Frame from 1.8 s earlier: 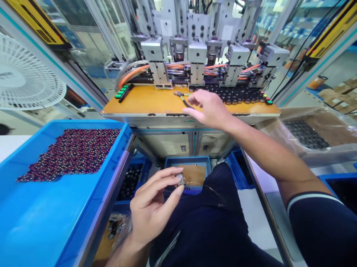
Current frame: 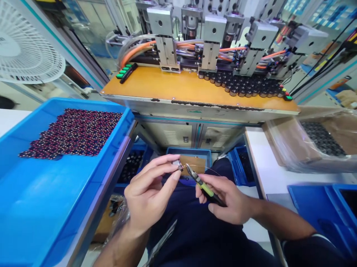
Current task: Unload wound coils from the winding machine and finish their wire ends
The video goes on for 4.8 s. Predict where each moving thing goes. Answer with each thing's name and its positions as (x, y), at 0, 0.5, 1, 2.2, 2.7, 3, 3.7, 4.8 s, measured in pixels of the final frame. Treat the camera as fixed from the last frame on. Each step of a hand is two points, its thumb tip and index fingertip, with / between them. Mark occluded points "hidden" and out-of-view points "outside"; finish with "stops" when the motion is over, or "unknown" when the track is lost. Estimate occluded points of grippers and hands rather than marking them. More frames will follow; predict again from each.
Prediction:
wound stator coil: (177, 165) (177, 166) (182, 172) (180, 173) (170, 167) (148, 182) (51, 178) hidden
green and black wire cutters: (203, 186) (203, 186) (210, 188) (208, 182) (202, 175) (187, 137) (151, 81) (152, 77)
left hand: (179, 172)/(180, 168) (178, 173)/(180, 169) (183, 182)/(164, 171) (178, 182)/(164, 171) (166, 174)/(165, 169) (147, 186)/(141, 177) (49, 170)/(49, 172) (44, 153)/(22, 158)
right hand: (210, 209)/(196, 175) (206, 204)/(190, 177) (222, 212)/(202, 176) (213, 203)/(196, 175) (204, 199)/(187, 178) (195, 155)/(176, 130) (145, 70)/(152, 72) unknown

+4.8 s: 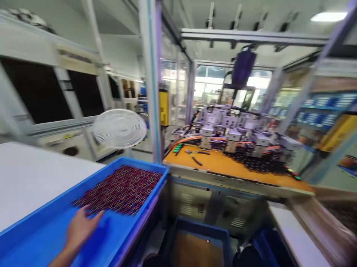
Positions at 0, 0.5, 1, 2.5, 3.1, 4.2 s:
left hand: (108, 205)/(94, 208) (222, 183)/(218, 167) (346, 199)/(347, 194) outside outside outside

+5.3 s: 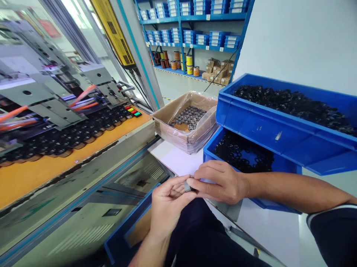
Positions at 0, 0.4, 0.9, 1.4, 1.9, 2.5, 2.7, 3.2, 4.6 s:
silver stator core: (187, 186) (193, 191) (177, 190) (177, 184) (158, 192) (187, 181) (192, 181) (191, 185) (197, 181)
black plastic end cap: (196, 187) (196, 189) (174, 192) (175, 185) (155, 195) hidden hidden hidden hidden
left hand: (198, 192)/(190, 176) (195, 190)/(196, 183) (181, 191)/(179, 188) (192, 188)/(183, 176) (169, 198)/(161, 182) (197, 186)/(189, 172) (201, 186)/(193, 171) (201, 191)/(193, 174) (201, 188)/(196, 170)
right hand: (198, 193)/(191, 184) (202, 192)/(195, 188) (239, 85)/(239, 86) unknown

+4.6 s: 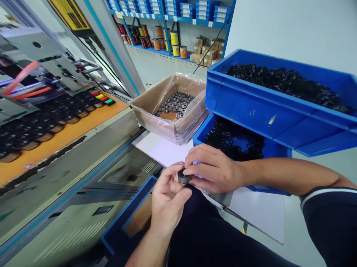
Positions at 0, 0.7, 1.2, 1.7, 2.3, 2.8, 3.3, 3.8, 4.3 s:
silver stator core: (184, 178) (185, 180) outside hidden hidden hidden hidden hidden hidden
silver stator core: hidden hidden hidden hidden hidden hidden (161, 120) (167, 178) (176, 180)
left hand: (188, 186)/(182, 165) (187, 182)/(187, 173) outside (102, 108)/(96, 99) (166, 115)/(164, 112) (173, 110)/(171, 106) (166, 126)/(162, 115) (172, 183)/(167, 175) (183, 188)/(176, 176)
right hand: (189, 180)/(186, 177) (186, 186)/(181, 178) (213, 142)/(213, 142) unknown

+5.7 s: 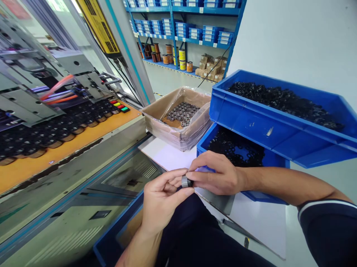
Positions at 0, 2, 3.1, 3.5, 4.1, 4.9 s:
silver stator core: (185, 182) (172, 188) (176, 182) (181, 183) (184, 189) (187, 189)
black plastic end cap: (190, 182) (168, 189) hidden hidden hidden hidden
black plastic end cap: hidden hidden (182, 181) (186, 182) (189, 189) (187, 185)
left hand: (195, 188)/(187, 170) (184, 197)/(177, 177) (188, 189)/(177, 173) (190, 188)/(181, 173) (193, 197)/(186, 179) (193, 192)/(187, 180)
right hand: (193, 185)/(189, 179) (247, 95)/(249, 101) (186, 189)/(186, 187) (189, 187)/(185, 178) (190, 200)/(191, 184) (193, 190)/(190, 188)

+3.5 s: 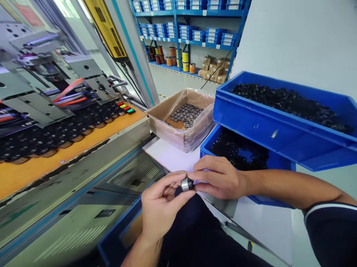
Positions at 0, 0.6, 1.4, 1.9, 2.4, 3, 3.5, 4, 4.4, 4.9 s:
silver stator core: (185, 185) (188, 191) (192, 191) (192, 187) (173, 179) outside hidden hidden hidden hidden
black plastic end cap: (191, 183) (194, 191) (192, 186) (192, 183) (173, 175) hidden hidden hidden hidden hidden
left hand: (194, 190)/(186, 174) (198, 199)/(191, 180) (198, 194)/(192, 182) (194, 191)/(190, 176) (171, 183)/(170, 177) outside (110, 107)/(100, 95) (179, 124)/(177, 121) (179, 118)/(176, 116) (167, 143)/(163, 138)
right hand: (194, 188)/(190, 179) (195, 202)/(196, 186) (198, 191)/(195, 189) (197, 187)/(193, 183) (194, 184)/(189, 178) (204, 164)/(200, 164) (220, 158)/(217, 163) (226, 159)/(224, 165) (227, 157)/(224, 164) (219, 148)/(217, 151)

